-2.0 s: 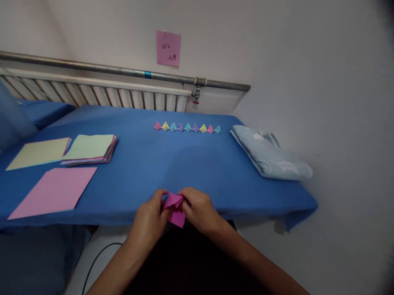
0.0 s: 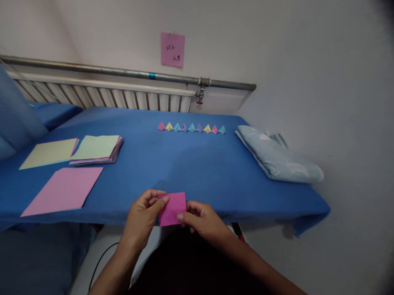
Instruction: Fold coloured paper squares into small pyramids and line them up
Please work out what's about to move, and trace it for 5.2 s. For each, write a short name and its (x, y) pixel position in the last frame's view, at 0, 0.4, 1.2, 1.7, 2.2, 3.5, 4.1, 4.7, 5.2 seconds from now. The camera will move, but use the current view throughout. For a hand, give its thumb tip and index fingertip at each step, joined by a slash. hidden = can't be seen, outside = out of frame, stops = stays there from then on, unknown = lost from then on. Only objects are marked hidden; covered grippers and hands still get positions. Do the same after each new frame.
magenta folded paper: (173, 209) (178, 205) (178, 213) (182, 214) (186, 213) (181, 198) stops
left hand: (170, 196)/(165, 195) (166, 195)/(164, 194) (176, 204)/(174, 213) (179, 207)/(175, 217) (179, 203)/(175, 214) (176, 190)/(178, 190) (172, 205)/(182, 199) (176, 198)/(181, 199) (174, 197)/(179, 195)
right hand: (179, 214)/(180, 216) (187, 204)/(191, 213) (187, 206)/(194, 215) (183, 207)/(188, 214) (183, 211)/(186, 203) (187, 191)/(184, 194) (189, 206)/(183, 201) (188, 202)/(183, 200) (190, 201)/(184, 198)

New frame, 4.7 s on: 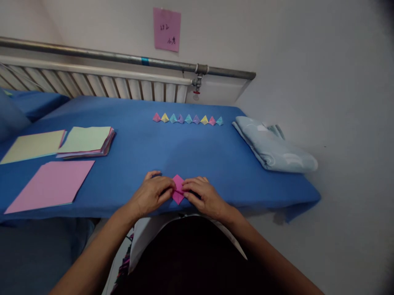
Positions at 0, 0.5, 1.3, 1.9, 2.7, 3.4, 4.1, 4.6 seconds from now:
left hand: (172, 190)/(177, 191) (170, 189)/(175, 188) (168, 185)/(169, 187) (169, 183)/(167, 187) (168, 184)/(167, 183) (164, 191)/(179, 188) (175, 195)/(179, 186) (173, 189)/(178, 187)
right hand: (185, 194)/(179, 192) (186, 193)/(180, 190) (188, 185)/(187, 188) (188, 182)/(190, 187) (188, 183)/(192, 186) (193, 186)/(194, 185) (186, 197)/(181, 190) (181, 188)/(178, 189)

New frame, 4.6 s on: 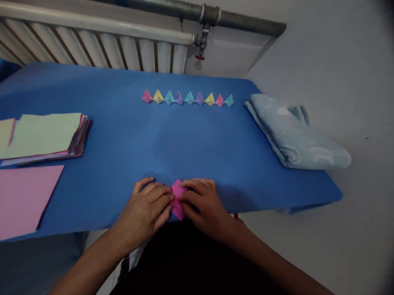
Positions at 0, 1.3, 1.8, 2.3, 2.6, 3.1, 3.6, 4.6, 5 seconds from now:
magenta folded paper: (177, 199) (176, 199) (176, 200) (176, 200) (178, 200) (180, 199) (178, 200) (182, 180) (180, 198)
left hand: (172, 204)/(178, 199) (169, 193)/(167, 195) (169, 193)/(167, 195) (165, 194)/(170, 193) (160, 198)/(170, 196) (171, 188)/(175, 184) (171, 187)/(175, 186) (172, 180)/(177, 179) (170, 195)/(176, 193)
right hand: (182, 201)/(179, 201) (179, 194)/(179, 194) (179, 193)/(174, 190) (175, 195)/(174, 189) (177, 193)/(173, 189) (194, 189)/(186, 182) (202, 188)/(195, 182) (192, 184)/(185, 180) (188, 196)/(182, 197)

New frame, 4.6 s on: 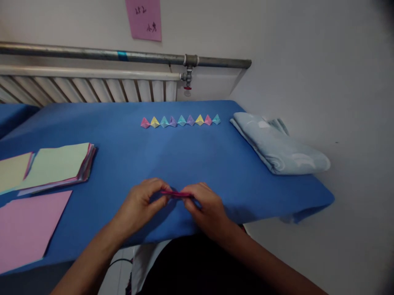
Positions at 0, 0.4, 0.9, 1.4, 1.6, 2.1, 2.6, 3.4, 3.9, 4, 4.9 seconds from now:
magenta folded paper: (177, 194) (177, 212) (177, 214) (177, 205) (176, 205) (176, 205) (176, 205) (177, 205) (179, 205) (175, 204) (171, 207)
left hand: (168, 195)/(172, 194) (168, 211)/(174, 208) (167, 221)/(172, 216) (166, 215)/(168, 214) (165, 212)/(168, 214) (166, 208)/(165, 212) (167, 207)/(164, 210) (165, 210)/(172, 206) (167, 214)/(177, 211) (167, 214)/(177, 210) (164, 225)/(173, 217)
right hand: (186, 197)/(179, 195) (184, 210)/(179, 212) (186, 219)/(180, 215) (187, 210)/(184, 210) (187, 207)/(185, 209) (187, 204)/(189, 209) (187, 204)/(190, 209) (186, 204)/(191, 210) (194, 199)/(194, 201) (184, 206)/(181, 206) (174, 208)/(173, 215)

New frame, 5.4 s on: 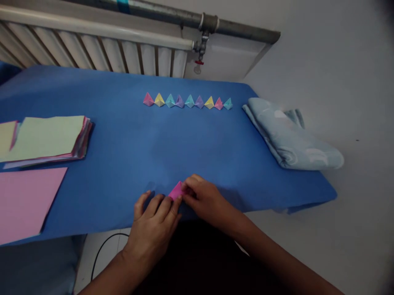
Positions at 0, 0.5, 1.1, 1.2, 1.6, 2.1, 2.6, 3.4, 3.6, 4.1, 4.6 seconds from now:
magenta folded paper: (177, 192) (177, 190) (181, 191) (182, 192) (185, 194) (180, 203) (186, 237) (187, 247) (183, 243) (185, 247) (186, 254)
left hand: (176, 210)/(181, 196) (176, 210)/(180, 198) (179, 211)/(184, 200) (181, 211)/(184, 199) (182, 209)/(184, 198) (179, 222)/(185, 208) (177, 239)/(185, 237) (186, 247)/(182, 233) (185, 243)/(181, 233) (185, 251)/(181, 234) (186, 254)/(184, 237)
right hand: (186, 192)/(184, 195) (182, 208)/(174, 192) (193, 222)/(186, 200) (197, 218)/(191, 198) (190, 201)/(186, 183) (185, 207)/(175, 200) (190, 239)/(183, 235) (195, 239)/(191, 248) (194, 240)/(189, 249) (193, 241)/(188, 253) (190, 247)/(187, 258)

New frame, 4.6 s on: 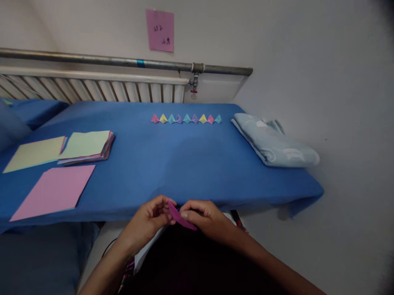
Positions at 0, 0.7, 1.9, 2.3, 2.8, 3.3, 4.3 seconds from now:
magenta folded paper: (179, 217) (180, 218) (180, 193) (177, 188) (178, 187) (180, 191) (176, 192)
left hand: (178, 214)/(178, 206) (178, 212)/(178, 212) (182, 198)/(177, 193) (179, 191)/(177, 188) (176, 190)/(175, 186) (175, 190)/(177, 187) (167, 192)/(170, 189)
right hand: (182, 213)/(180, 222) (184, 210)/(179, 217) (184, 195)/(180, 197) (183, 190)/(181, 194) (183, 187)/(181, 192) (185, 188)/(177, 185) (181, 195)/(180, 189)

